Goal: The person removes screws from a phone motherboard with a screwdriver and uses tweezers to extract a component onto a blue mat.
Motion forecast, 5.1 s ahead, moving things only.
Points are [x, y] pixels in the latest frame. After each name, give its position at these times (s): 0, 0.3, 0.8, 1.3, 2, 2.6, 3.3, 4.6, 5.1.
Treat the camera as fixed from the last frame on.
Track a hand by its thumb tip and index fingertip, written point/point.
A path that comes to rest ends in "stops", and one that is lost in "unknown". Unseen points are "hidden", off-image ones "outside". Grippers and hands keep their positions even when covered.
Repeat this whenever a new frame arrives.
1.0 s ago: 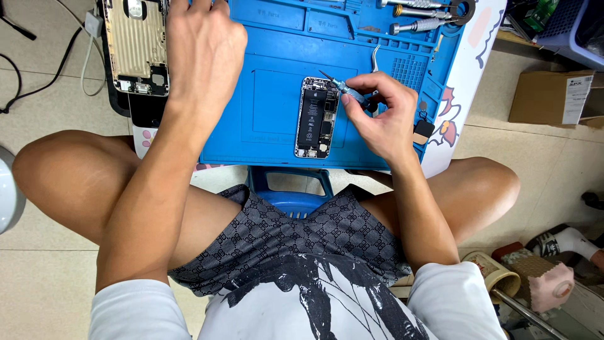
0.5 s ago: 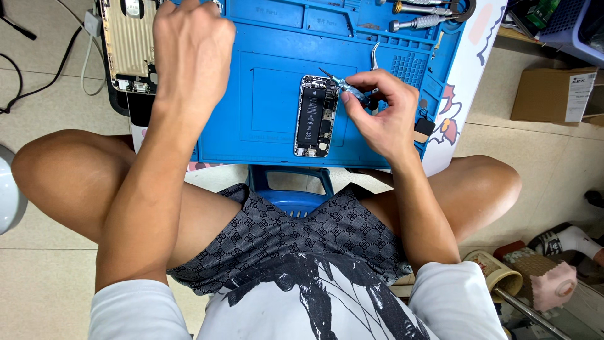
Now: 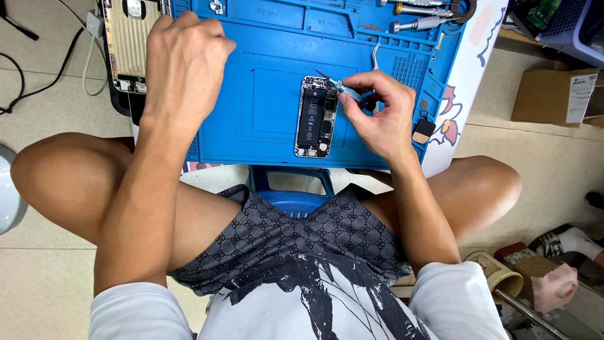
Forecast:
blue precision screwdriver: [344, 90] [344, 90] [341, 91] [358, 80] [353, 85] stops
curved metal tweezers: [376, 67] [376, 67] [376, 67] [376, 67] [376, 67] [372, 71] [336, 85] stops
left hand: [198, 56]/[217, 64] [204, 51]/[221, 56] [206, 43]/[229, 50] [243, 50]/[241, 42] [312, 110]/[310, 82] stops
right hand: [344, 94]/[344, 86] [345, 94]/[344, 86] [342, 96]/[341, 87] [357, 85]/[356, 75] [354, 90]/[357, 83] [372, 79]/[377, 79] [340, 85]/[338, 83] stops

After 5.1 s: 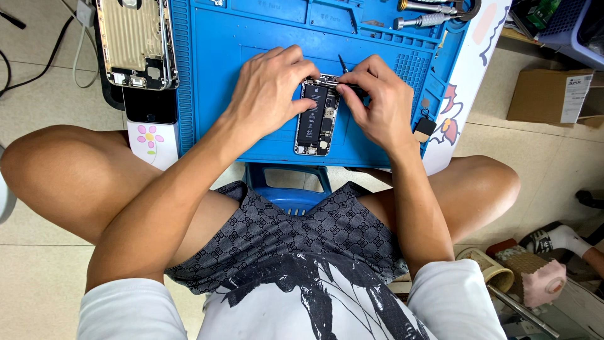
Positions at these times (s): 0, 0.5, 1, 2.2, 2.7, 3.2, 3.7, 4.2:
curved metal tweezers: [338, 84] [338, 82] [340, 80] [350, 75] [343, 78] [341, 82] [339, 83] [336, 84]
small metal bracket: hidden hidden hidden [235, 34] [250, 43] stops
left hand: [314, 107]/[313, 75] [314, 107]/[312, 76] [316, 97]/[313, 74] [234, 29]/[233, 35] [238, 37]/[240, 44] [234, 37]/[241, 41] [235, 38]/[242, 45] [232, 32]/[229, 28]
right hand: [341, 81]/[339, 82] [342, 80]/[339, 80] [343, 78]/[341, 79] [347, 74]/[346, 68] [342, 79]/[344, 71] [339, 81]/[339, 75] [337, 82]/[337, 76] [331, 83]/[331, 77]

